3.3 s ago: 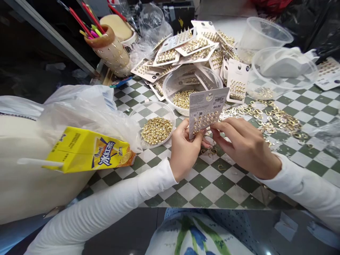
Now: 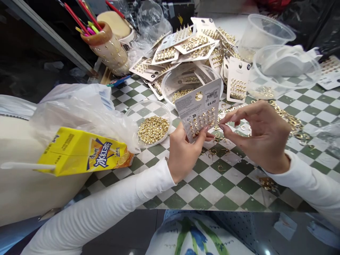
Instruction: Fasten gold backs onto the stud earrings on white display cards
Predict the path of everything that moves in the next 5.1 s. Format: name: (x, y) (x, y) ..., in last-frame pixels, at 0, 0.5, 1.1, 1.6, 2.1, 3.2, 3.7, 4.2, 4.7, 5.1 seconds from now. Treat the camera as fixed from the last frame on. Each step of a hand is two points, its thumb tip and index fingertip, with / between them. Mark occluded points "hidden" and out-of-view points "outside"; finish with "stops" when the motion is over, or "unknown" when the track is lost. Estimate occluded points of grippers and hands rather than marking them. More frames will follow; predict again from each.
white earring display card: (199, 110) (211, 114) (212, 115) (213, 115) (214, 116) (201, 111) (201, 113) (205, 116) stops
left hand: (211, 126)/(205, 124) (209, 131)/(211, 126) (208, 131)/(211, 129) (208, 131)/(209, 133) (206, 134)/(212, 135) (209, 128)/(208, 132) (210, 128)/(208, 130) (211, 131)/(207, 132) (210, 129)/(209, 133) (209, 129)/(206, 129)
right hand: (223, 126)/(233, 124) (221, 133)/(236, 135) (220, 133)/(233, 137) (219, 132)/(233, 138) (219, 133)/(233, 139) (218, 129)/(216, 130) (217, 131)/(214, 132) (219, 131)/(213, 135) (221, 132)/(218, 131) (221, 130)/(218, 130)

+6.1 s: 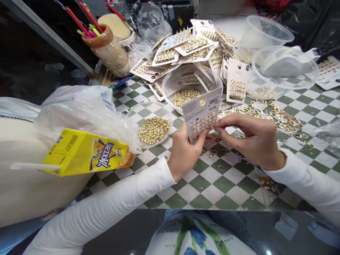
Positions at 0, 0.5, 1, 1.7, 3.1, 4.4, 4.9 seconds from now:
white earring display card: (202, 115) (203, 117) (204, 120) (205, 118) (206, 113) (209, 115) (222, 141)
left hand: (208, 129)/(204, 125) (207, 131)/(205, 127) (206, 134)/(205, 131) (207, 133)/(206, 124) (207, 128)/(206, 120) (207, 130)/(207, 116) (206, 127)/(215, 121)
right hand: (220, 131)/(216, 129) (218, 131)/(215, 132) (219, 135)/(214, 133) (219, 133)/(214, 131) (218, 130)/(215, 126) (219, 129)/(211, 130) (230, 123)/(231, 136)

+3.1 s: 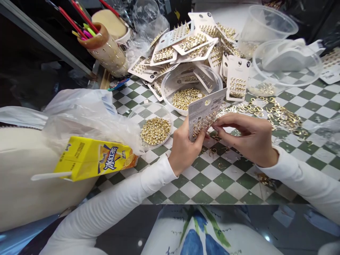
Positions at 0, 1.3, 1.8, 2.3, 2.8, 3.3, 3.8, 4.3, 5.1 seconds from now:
white earring display card: (206, 113) (208, 115) (221, 142) (237, 124) (240, 133) (241, 134) (241, 144) (240, 146) (208, 115)
left hand: (207, 128)/(206, 120) (207, 130)/(207, 116) (206, 128)/(214, 123) (227, 149)/(224, 117) (221, 139)/(218, 128) (216, 138)/(217, 130) (230, 150)/(223, 135) (231, 159)/(228, 150) (205, 124)/(203, 119)
right hand: (218, 130)/(214, 127) (218, 129)/(211, 131) (229, 125)/(230, 137) (237, 106)/(240, 112) (231, 116)/(238, 124) (229, 118)/(237, 124) (230, 134)/(236, 138) (229, 115)/(218, 108) (246, 110)/(244, 109)

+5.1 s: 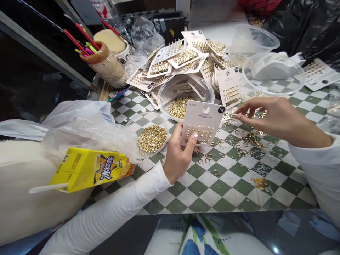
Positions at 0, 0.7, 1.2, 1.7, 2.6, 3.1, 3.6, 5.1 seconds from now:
white earring display card: (202, 123) (200, 123) (200, 122) (199, 123) (200, 122) (199, 122) (198, 123) (194, 118)
right hand: (238, 117)/(237, 116) (229, 127)/(230, 126) (226, 124)/(223, 125) (261, 90)/(256, 82) unknown

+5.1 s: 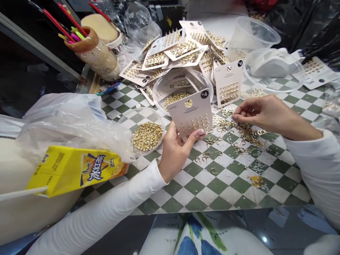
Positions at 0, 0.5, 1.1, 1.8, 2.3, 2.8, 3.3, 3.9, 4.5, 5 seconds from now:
white earring display card: (192, 115) (193, 119) (193, 120) (194, 125) (195, 124) (195, 123) (199, 128) (194, 123) (220, 129) (223, 149)
small gold hoop earring: (232, 118) (232, 111) (218, 121) (218, 122) (210, 130) (213, 132) (213, 135) hidden hidden hidden
left hand: (202, 130)/(192, 121) (204, 129)/(193, 128) (208, 135)/(193, 131) (211, 137)/(201, 114) (213, 136)/(202, 116) (212, 136)/(197, 120) (215, 146)/(205, 136) (216, 138)/(208, 140) (215, 150)/(191, 116) (213, 151)/(238, 138)
right hand: (232, 118)/(235, 119) (235, 115)/(233, 110) (225, 123)/(219, 120) (224, 128)/(221, 126) (219, 134)/(211, 134) (221, 135)/(224, 136) (221, 136)/(228, 144) (232, 118)/(232, 114) (238, 107)/(242, 126) (227, 123)/(234, 134)

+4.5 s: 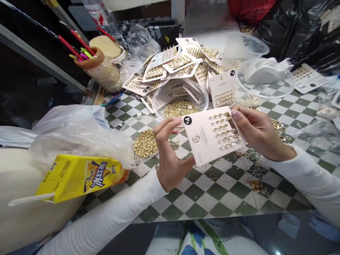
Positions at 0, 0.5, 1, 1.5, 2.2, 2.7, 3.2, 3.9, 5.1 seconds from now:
white earring display card: (215, 135) (219, 154) (217, 154) (198, 138) (199, 144) (198, 144) (192, 139) stops
left hand: (211, 155)/(186, 124) (210, 156)/(232, 143) (207, 157)/(230, 137) (206, 138)/(207, 122) (203, 141)/(209, 129) (203, 138)/(203, 127) (197, 133)/(195, 124) (197, 133)/(196, 123) (196, 133)/(193, 123)
right hand: (231, 114)/(236, 131) (221, 129)/(229, 139) unknown

